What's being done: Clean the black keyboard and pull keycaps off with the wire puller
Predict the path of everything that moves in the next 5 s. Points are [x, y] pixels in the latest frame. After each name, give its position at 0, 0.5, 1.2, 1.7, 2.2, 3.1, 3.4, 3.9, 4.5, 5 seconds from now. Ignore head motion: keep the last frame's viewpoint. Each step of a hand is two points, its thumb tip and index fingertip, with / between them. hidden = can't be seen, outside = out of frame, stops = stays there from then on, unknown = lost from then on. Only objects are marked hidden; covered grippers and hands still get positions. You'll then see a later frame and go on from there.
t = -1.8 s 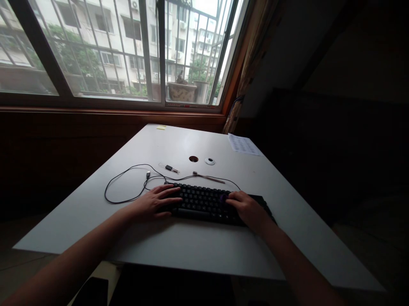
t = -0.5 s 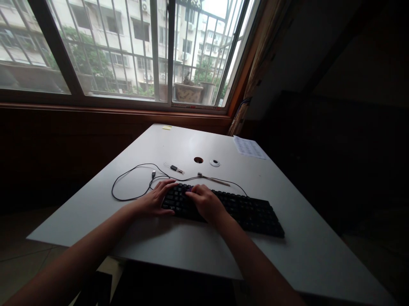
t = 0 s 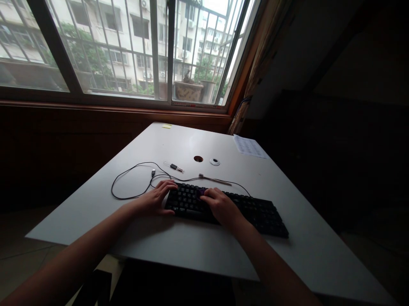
purple cleaning cloth: [203, 193] [254, 203] [239, 199] [275, 211] hidden hidden [267, 222] [282, 227] [294, 229] [176, 198]
left hand: [173, 213]/[179, 190] [173, 213]/[179, 189] [173, 213]/[180, 190] [173, 213]/[180, 189] [173, 213]/[180, 190] [172, 213]/[179, 190] [172, 213]/[178, 189] [172, 212]/[172, 197] [172, 214]/[174, 194] [168, 216]/[176, 185]
right hand: [208, 200]/[199, 199] [262, 208]/[253, 207] [251, 204]/[241, 202] [287, 219]/[276, 215] unknown

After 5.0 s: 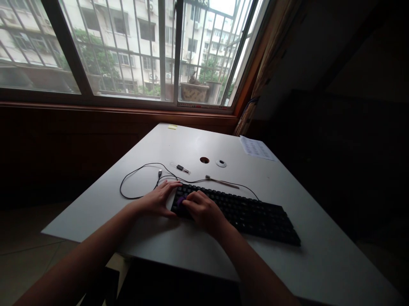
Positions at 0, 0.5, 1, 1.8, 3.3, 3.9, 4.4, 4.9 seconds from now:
purple cleaning cloth: [183, 200] [196, 204] [253, 218] [179, 204] [222, 201] [191, 196] [229, 208] [250, 203]
right hand: [188, 207]/[180, 206] [204, 211]/[195, 210] [261, 224]/[252, 223] [183, 210]/[177, 209] [228, 206]/[222, 201] [194, 203]/[191, 206] [234, 214]/[229, 216] [256, 212]/[250, 207]

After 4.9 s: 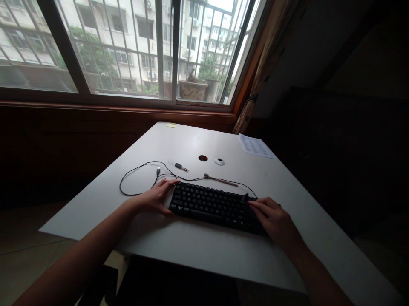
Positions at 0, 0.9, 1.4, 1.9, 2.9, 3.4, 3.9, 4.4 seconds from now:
purple cleaning cloth: [247, 200] [198, 193] [246, 201] [279, 207] [309, 226] [286, 220] [275, 225] hidden
right hand: [253, 208]/[248, 204] [202, 196]/[197, 199] [250, 206]/[245, 207] [286, 212]/[280, 211] [316, 230]/[309, 227] [296, 228]/[289, 225] [289, 236]/[281, 228] unknown

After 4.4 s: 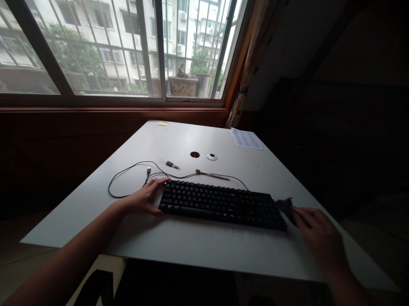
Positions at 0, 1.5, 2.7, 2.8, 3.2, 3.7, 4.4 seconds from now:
purple cleaning cloth: hidden [258, 191] [239, 197] [243, 197] [192, 186] [178, 191] [227, 197]
left hand: [161, 215]/[169, 179] [161, 215]/[170, 181] [161, 215]/[170, 182] [161, 216]/[170, 181] [161, 216]/[166, 188] [161, 216]/[163, 194] [161, 216]/[164, 194]

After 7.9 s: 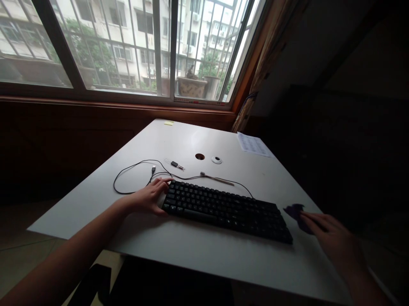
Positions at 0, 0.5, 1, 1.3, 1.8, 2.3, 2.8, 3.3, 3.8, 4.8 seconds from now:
purple cleaning cloth: [297, 214] [258, 179] [260, 188] [263, 189] [261, 185] stops
long thin cleaning brush: [217, 178] [217, 178] [217, 178] [217, 178] [217, 178] [216, 178] [248, 175] [252, 184] [247, 181] [249, 179]
wire keycap puller with black grip: [174, 164] [174, 164] [174, 164] [174, 164] [174, 164] [174, 164] [174, 164] [174, 164] [174, 164] [183, 162]
left hand: [164, 215]/[168, 195] [165, 215]/[168, 194] [164, 214]/[167, 194] [164, 215]/[168, 193] [165, 214]/[168, 193] [164, 214]/[168, 193] [164, 213]/[167, 193] [164, 213]/[168, 193] [166, 214]/[169, 192] [161, 187]/[162, 181]
right hand: [309, 221]/[302, 216] [265, 181]/[262, 177] [268, 189]/[264, 188] [277, 191]/[273, 188] [267, 188]/[265, 187] [221, 180]/[220, 182] [250, 179]/[250, 181] [258, 187]/[256, 187] [239, 174]/[239, 174] [188, 165]/[187, 166]

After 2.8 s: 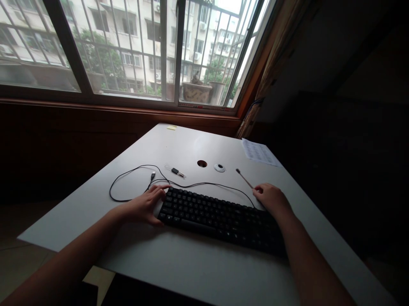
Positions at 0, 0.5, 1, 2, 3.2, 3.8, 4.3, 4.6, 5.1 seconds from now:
long thin cleaning brush: [252, 186] [256, 195] [251, 193] stops
wire keycap puller with black grip: [174, 172] [174, 172] [174, 172] [183, 170] [186, 182] [175, 184] [175, 183] [193, 180] [187, 176]
left hand: [160, 225]/[165, 203] [160, 224]/[165, 202] [162, 225]/[167, 201] [159, 195]/[161, 189] [174, 188]/[174, 190] [166, 175]/[164, 183] [166, 180]/[170, 183] [172, 184]/[173, 184] [164, 202]/[173, 183]
right hand: [254, 190]/[254, 192] [262, 199]/[261, 199] [242, 184]/[242, 184] [188, 173]/[188, 173] [197, 186]/[198, 185] [188, 192]/[184, 188] [183, 194]/[182, 193] [188, 188]/[191, 184] [186, 181]/[188, 181]

